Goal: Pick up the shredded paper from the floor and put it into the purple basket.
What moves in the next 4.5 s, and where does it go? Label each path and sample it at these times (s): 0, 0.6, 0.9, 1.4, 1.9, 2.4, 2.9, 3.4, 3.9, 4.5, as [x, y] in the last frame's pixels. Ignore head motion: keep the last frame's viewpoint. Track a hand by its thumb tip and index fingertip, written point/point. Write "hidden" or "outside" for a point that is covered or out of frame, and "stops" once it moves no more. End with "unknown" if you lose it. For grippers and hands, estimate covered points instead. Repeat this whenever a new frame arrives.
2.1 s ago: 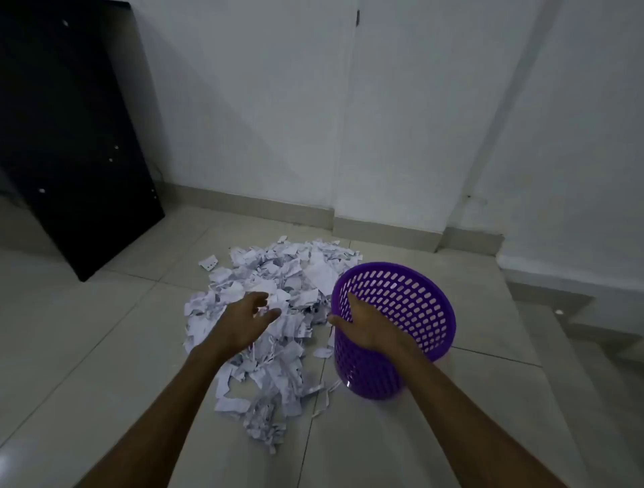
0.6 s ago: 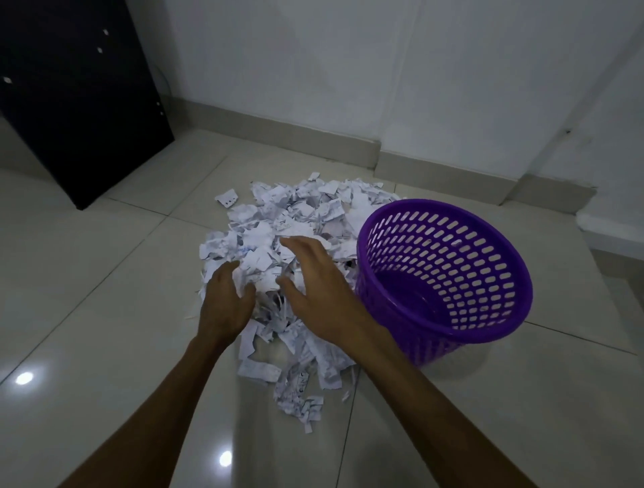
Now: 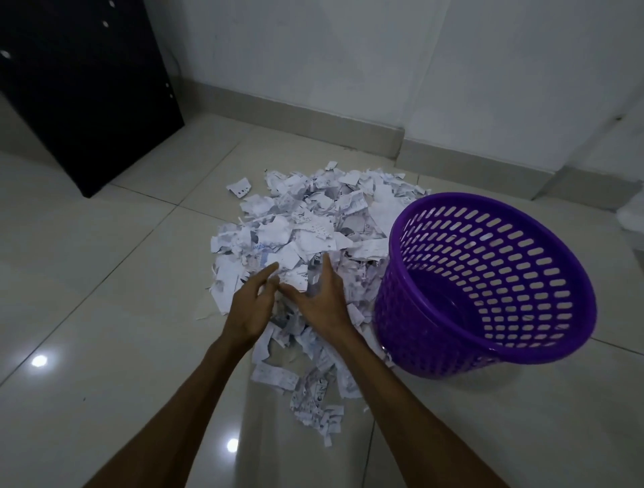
handful of shredded white paper: [298, 274] [300, 277] [302, 243] [368, 166] [468, 191] [472, 250] [474, 249] [447, 309] stops
left hand: [272, 273]/[279, 262] [268, 273]/[289, 264] [267, 240]/[288, 228] [352, 159]/[363, 142] [509, 175]/[493, 158] [513, 218]/[514, 219] [510, 222]/[495, 220] [481, 200]/[485, 216] [320, 174]/[317, 178] [285, 238]/[269, 220]
right hand: [277, 282]/[325, 252] [283, 278]/[303, 258] [282, 246]/[300, 226] [361, 173]/[377, 149] [484, 182]/[491, 163] [492, 243]/[494, 222] [499, 262]/[506, 226] [473, 251]/[474, 224] [346, 203]/[346, 181] [291, 271]/[319, 218]

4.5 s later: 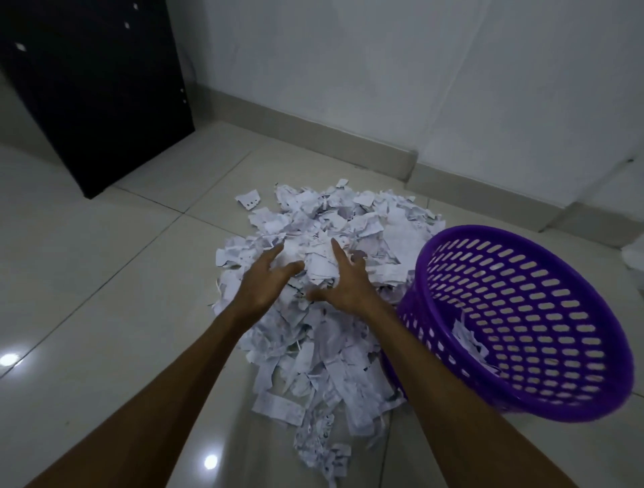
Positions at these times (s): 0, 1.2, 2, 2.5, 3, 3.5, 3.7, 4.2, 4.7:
handful of shredded white paper: [312, 264] [385, 195] [510, 275] [482, 343] stops
handful of shredded white paper: hidden hidden hidden hidden hidden hidden hidden [308, 302] [316, 276]
left hand: [301, 260]/[284, 239] [384, 189]/[368, 162] [519, 277]/[497, 246] [503, 279]/[496, 259] [424, 233]/[416, 211] [311, 271]/[305, 248] [307, 299]/[298, 262] [297, 310]/[295, 276] [310, 280]/[307, 259]
right hand: [304, 295]/[334, 240] [403, 200]/[404, 183] [538, 289]/[529, 266] [535, 273]/[531, 257] [441, 184]/[429, 180] [320, 286]/[327, 255] [326, 327]/[328, 257] [321, 313]/[315, 272] [318, 280]/[329, 261]

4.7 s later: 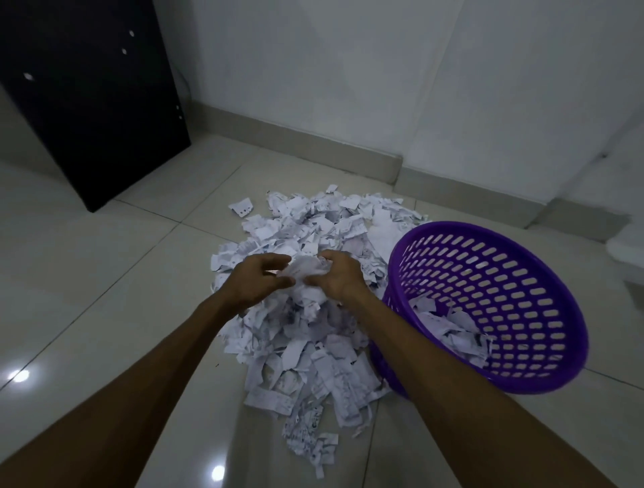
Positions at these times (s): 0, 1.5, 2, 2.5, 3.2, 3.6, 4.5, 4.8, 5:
handful of shredded white paper: [304, 277] [461, 258] [442, 310] [442, 310] [442, 310] [442, 310] [442, 310] hidden hidden
handful of shredded white paper: hidden hidden hidden hidden hidden [293, 273] [304, 252] [318, 234] [336, 225]
left hand: [294, 278]/[292, 259] [467, 253]/[461, 236] [455, 254]/[454, 243] [422, 210]/[421, 198] [292, 233]/[296, 224] [276, 285]/[275, 249] [288, 238]/[292, 235] [304, 238]/[296, 210] [329, 231]/[312, 216]
right hand: [303, 279]/[314, 261] [487, 269]/[485, 254] [478, 272]/[479, 259] [466, 215]/[459, 225] [299, 244]/[315, 236] [282, 299]/[315, 253] [301, 257]/[311, 241] [322, 230]/[338, 212] [338, 214]/[355, 197]

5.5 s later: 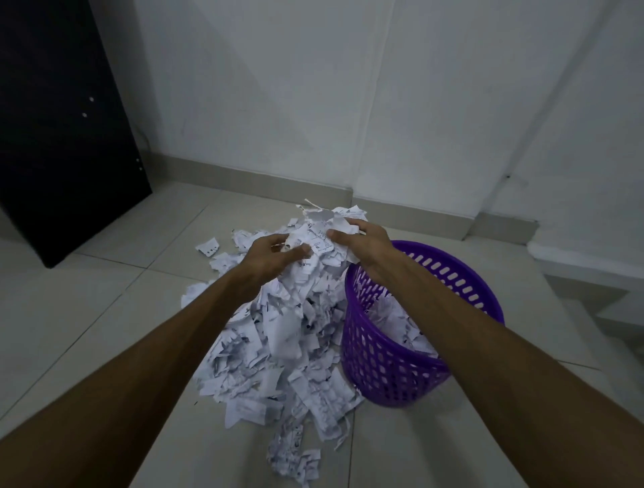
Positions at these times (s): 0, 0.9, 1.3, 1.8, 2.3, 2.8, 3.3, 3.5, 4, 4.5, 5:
handful of shredded white paper: [322, 241] [384, 256] [392, 270] [380, 276] [407, 282] [409, 323] stops
left hand: [309, 242]/[292, 235] [366, 253]/[350, 268] [364, 252]/[356, 263] [379, 256]/[358, 264] [404, 267]/[384, 251] [381, 263]/[378, 256] [381, 268]/[379, 259] [368, 270]/[368, 263] [295, 296]/[298, 288] [291, 401]/[290, 367] [282, 441]/[276, 387]
right hand: [327, 236]/[334, 224] [400, 247]/[412, 235] [412, 271]/[421, 256] [437, 276]/[430, 263] [455, 270]/[447, 258] [422, 261]/[434, 240] [421, 270]/[420, 275] [422, 254]/[417, 256] [313, 255]/[302, 251] [295, 440]/[309, 351] [286, 463]/[295, 362]

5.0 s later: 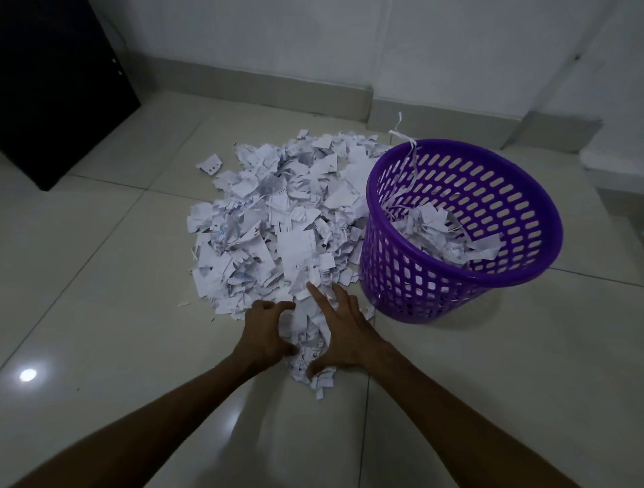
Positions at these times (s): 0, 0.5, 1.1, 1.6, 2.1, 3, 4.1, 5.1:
handful of shredded white paper: [307, 332] [307, 327] [312, 315] [304, 257] [323, 145] [442, 185] [432, 231] [432, 231]
left hand: [301, 353]/[292, 305] [297, 341]/[294, 309] [300, 316]/[299, 284] [282, 265]/[282, 223] [300, 142]/[290, 110] [416, 158]/[416, 145] [387, 112]/[387, 116] [246, 207]/[243, 203]
right hand: [305, 372]/[311, 280] [303, 356]/[307, 291] [305, 326]/[309, 307] [293, 263]/[301, 248] [297, 145]/[313, 142] [446, 180]/[449, 167] [399, 108]/[392, 101] [237, 225]/[247, 189]

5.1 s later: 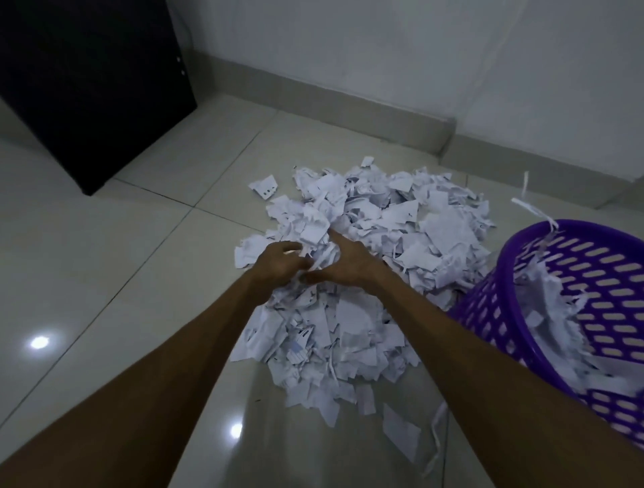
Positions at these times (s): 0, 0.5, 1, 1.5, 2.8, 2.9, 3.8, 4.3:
handful of shredded white paper: [316, 247] [333, 242] [450, 191] [622, 272] [599, 275] [608, 278] [580, 316] [564, 329]
left hand: [312, 258]/[305, 248] [324, 238]/[321, 226] [424, 191]/[425, 159] [598, 248]/[590, 223] [583, 272]/[571, 267] [592, 275]/[586, 270] [556, 247]/[544, 254] [549, 250]/[540, 258]
right hand: [299, 278]/[311, 231] [323, 232]/[342, 214] [431, 187]/[429, 174] [588, 249]/[569, 239] [586, 274]/[576, 258] [593, 288]/[581, 273] [589, 264]/[584, 215] [579, 316]/[549, 265]

